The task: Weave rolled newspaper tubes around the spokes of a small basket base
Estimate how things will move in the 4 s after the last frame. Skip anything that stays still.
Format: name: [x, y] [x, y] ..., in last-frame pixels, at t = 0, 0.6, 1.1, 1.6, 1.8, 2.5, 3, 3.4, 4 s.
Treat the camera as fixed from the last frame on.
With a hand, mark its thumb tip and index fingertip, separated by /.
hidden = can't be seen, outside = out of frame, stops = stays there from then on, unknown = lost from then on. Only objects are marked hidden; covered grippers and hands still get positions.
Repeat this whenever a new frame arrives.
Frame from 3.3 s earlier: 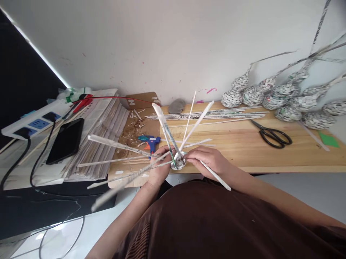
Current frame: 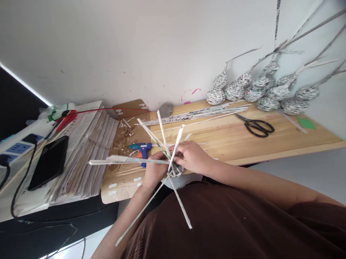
right hand: [172, 159]/[170, 155] [181, 167]/[178, 173] [176, 161]/[174, 164] [182, 156]/[180, 158] [181, 156]/[180, 157] [183, 153]/[182, 145] [183, 154]/[185, 155] [186, 158]/[187, 160] [184, 160]/[184, 163]

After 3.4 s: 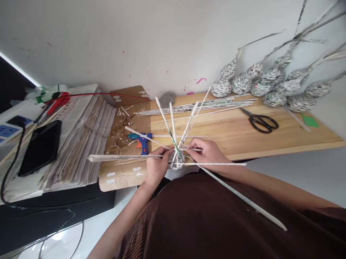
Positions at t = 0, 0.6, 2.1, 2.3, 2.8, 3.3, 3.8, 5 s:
small woven newspaper basket with long spokes: [177, 159] [177, 160] [178, 163] [178, 160] [177, 158] [175, 158] [176, 160] [178, 168]
left hand: [171, 150]/[175, 150] [172, 151]/[175, 150] [174, 153]/[176, 153] [175, 151]/[174, 147] [169, 154]/[167, 148] [171, 149]/[169, 149] [172, 150]/[170, 149] [172, 156]/[172, 159]
right hand: [188, 151]/[189, 152] [186, 152]/[185, 155] [181, 155]/[175, 154] [182, 151]/[177, 151] [183, 148]/[178, 150] [181, 150]/[177, 152] [180, 152]/[175, 153] [177, 207]/[156, 150]

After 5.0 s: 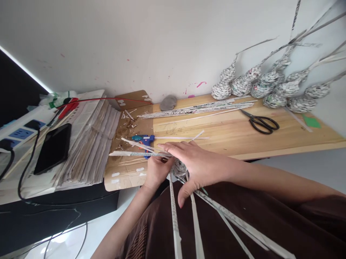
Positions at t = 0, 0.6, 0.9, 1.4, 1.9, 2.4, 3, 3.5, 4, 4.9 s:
left hand: [174, 157]/[174, 160] [175, 158]/[176, 154] [172, 157]/[176, 153] [172, 156]/[173, 154] [170, 156]/[170, 154] [173, 155]/[172, 153] [174, 156]/[178, 154] [173, 157]/[179, 155] [174, 158]/[177, 155] [173, 155]/[176, 153]
right hand: [178, 204]/[158, 151] [177, 159]/[177, 158] [176, 157]/[176, 156] [179, 152]/[179, 153] [180, 152]/[179, 152] [181, 150]/[178, 150] [181, 146]/[179, 149] [183, 156]/[179, 156] [185, 157]/[184, 158] [184, 154]/[180, 155]

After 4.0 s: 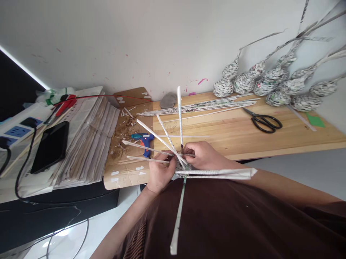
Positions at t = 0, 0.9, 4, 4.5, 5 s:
small woven newspaper basket with long spokes: [182, 166] [179, 164] hidden hidden [144, 169]
black scissors: [263, 122] [263, 122] [263, 122] [264, 120] [274, 113]
right hand: [186, 156]/[184, 157] [184, 153]/[180, 153] [232, 116]/[232, 121] [269, 123]/[267, 120] [273, 110]/[272, 110]

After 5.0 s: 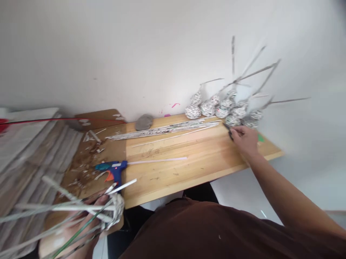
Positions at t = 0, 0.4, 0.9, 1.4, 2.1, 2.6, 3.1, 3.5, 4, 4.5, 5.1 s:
left hand: [105, 203]/[101, 196] [108, 196]/[107, 192] [111, 195]/[112, 192] [111, 196]/[110, 195] [107, 195]/[107, 192] [103, 196]/[104, 193] [103, 196]/[104, 192] [107, 196]/[106, 196] [108, 194]/[109, 192] [112, 194]/[113, 191] [111, 194]/[113, 191]
right hand: [230, 130]/[229, 129] [188, 147]/[187, 146] [156, 135]/[160, 137] [146, 137]/[144, 138] [151, 142]/[148, 143] [145, 152]/[142, 154] [150, 161]/[144, 166] [149, 161]/[145, 164] [148, 162]/[145, 164] [147, 169]/[147, 173] [144, 137]/[144, 138]

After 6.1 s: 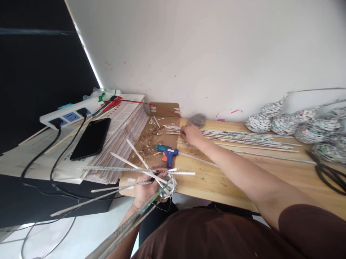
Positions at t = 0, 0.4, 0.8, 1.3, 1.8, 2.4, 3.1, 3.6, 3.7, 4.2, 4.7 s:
small woven newspaper basket with long spokes: [167, 186] [167, 186] [167, 185] [166, 184] [164, 185] [163, 196] [151, 199] [152, 201] [152, 203] [152, 204] [149, 204]
blue hot glue gun: [168, 153] [168, 153] [168, 153] [168, 153] [168, 153] [170, 155] [194, 167] [208, 184] [208, 185] [201, 189] [193, 195]
rolled newspaper tube: [231, 143] [221, 144] [229, 145] [233, 145] [234, 148] [234, 148] hidden hidden hidden hidden hidden
left hand: [165, 173]/[165, 171] [165, 173]/[166, 170] [165, 173]/[166, 170] [165, 172]/[166, 171] [164, 172]/[165, 170] [160, 182]/[161, 179] [149, 182]/[149, 178] [151, 182]/[152, 179] [152, 183]/[152, 179] [153, 184]/[153, 181] [150, 185]/[149, 182]
right hand: [181, 133]/[181, 134] [182, 137]/[180, 138] [199, 141]/[195, 141] [201, 142]/[198, 143] [179, 160]/[174, 159] [170, 164]/[178, 160] [197, 177]/[196, 178] [208, 199]/[199, 196] [208, 202]/[198, 195] [203, 204]/[197, 200] [198, 204]/[203, 203]

